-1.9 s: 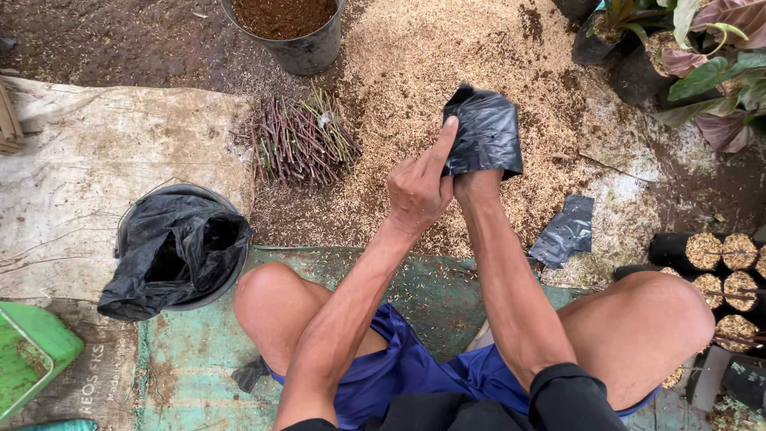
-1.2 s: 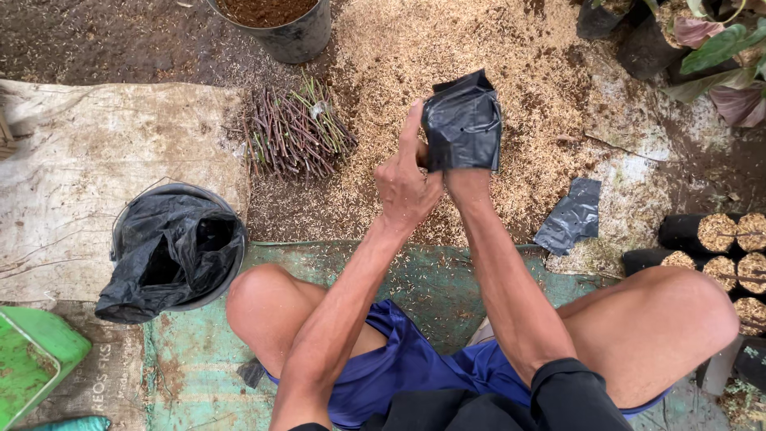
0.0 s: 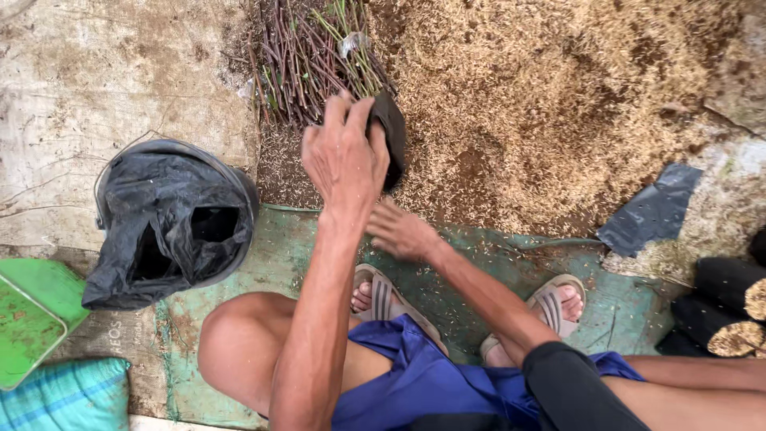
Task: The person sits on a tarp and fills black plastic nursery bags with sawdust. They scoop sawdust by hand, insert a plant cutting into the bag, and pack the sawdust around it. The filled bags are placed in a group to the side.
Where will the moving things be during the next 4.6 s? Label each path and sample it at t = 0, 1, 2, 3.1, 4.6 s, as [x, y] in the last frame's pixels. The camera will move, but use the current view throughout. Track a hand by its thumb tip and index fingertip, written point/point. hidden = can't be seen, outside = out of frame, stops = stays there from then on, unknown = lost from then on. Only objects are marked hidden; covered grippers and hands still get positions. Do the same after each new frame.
black plastic nursery bag: [388, 138] [463, 138] [460, 143] stops
left hand: [372, 123]/[367, 96] [445, 119]/[437, 136] [433, 134]/[438, 135] [431, 157]/[428, 122] [438, 138]/[431, 137]
right hand: [369, 241]/[354, 218] [587, 72]/[569, 82] [486, 136]/[482, 138] [509, 93]/[493, 100] [511, 139]/[513, 123]

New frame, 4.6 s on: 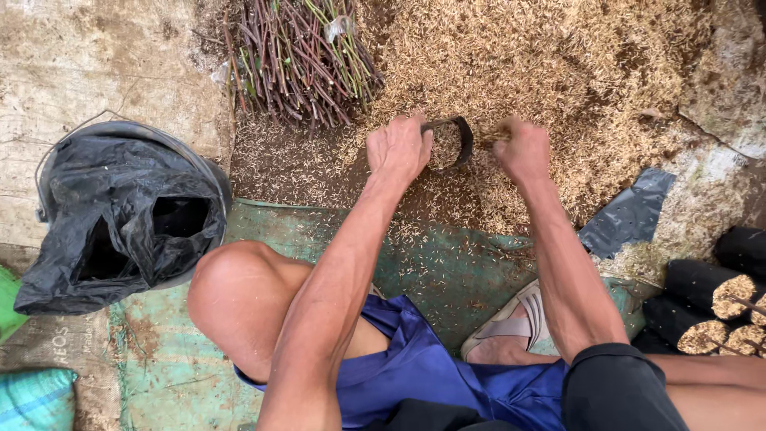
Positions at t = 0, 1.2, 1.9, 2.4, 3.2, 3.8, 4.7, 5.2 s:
black plastic nursery bag: [446, 144] hidden [426, 146] [424, 147] [419, 150] [417, 151] [445, 143] [456, 136]
thin reddish plant cutting: hidden hidden hidden hidden [331, 4] [329, 6] [489, 82] [459, 123]
left hand: [424, 135]/[417, 133] [415, 107]/[441, 124] [411, 192]/[409, 186] [410, 195]/[407, 191] [410, 197]/[404, 192] [408, 198]/[403, 188] [420, 141]/[427, 125] [458, 134]/[470, 114]
right hand: [496, 138]/[498, 123] [432, 106]/[424, 84] [339, 29]/[334, 26] [346, 16]/[335, 13] [347, 23]/[333, 1] [345, 26]/[333, 2] [470, 114]/[468, 105] [457, 131]/[463, 141]

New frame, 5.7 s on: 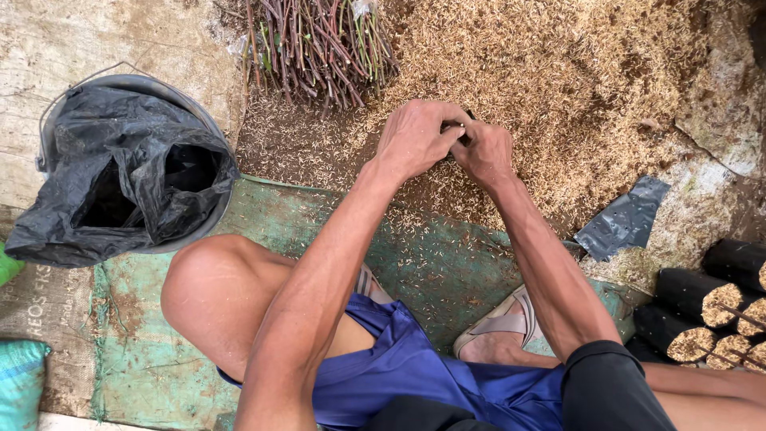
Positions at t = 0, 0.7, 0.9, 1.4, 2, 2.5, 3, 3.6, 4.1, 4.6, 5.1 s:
right hand: [452, 131]/[457, 131] [481, 103]/[496, 78] [479, 138]/[494, 114] [578, 105]/[561, 100] [545, 94]/[510, 99] [490, 120]/[495, 139] [476, 161]/[488, 135] [569, 91]/[532, 97] [472, 148]/[478, 114] [471, 140]/[479, 126] [492, 128]/[489, 147]

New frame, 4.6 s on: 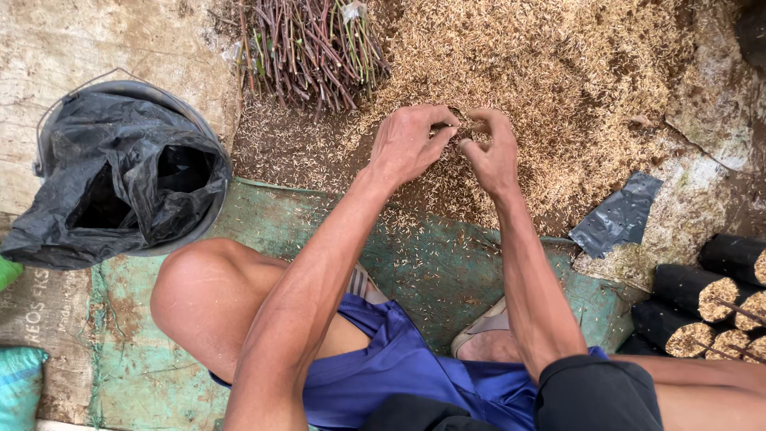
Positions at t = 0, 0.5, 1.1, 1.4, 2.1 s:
right hand: [463, 140]/[470, 126] [483, 128]/[481, 147] [475, 86]/[493, 47] [485, 93]/[507, 59] [561, 16]/outside

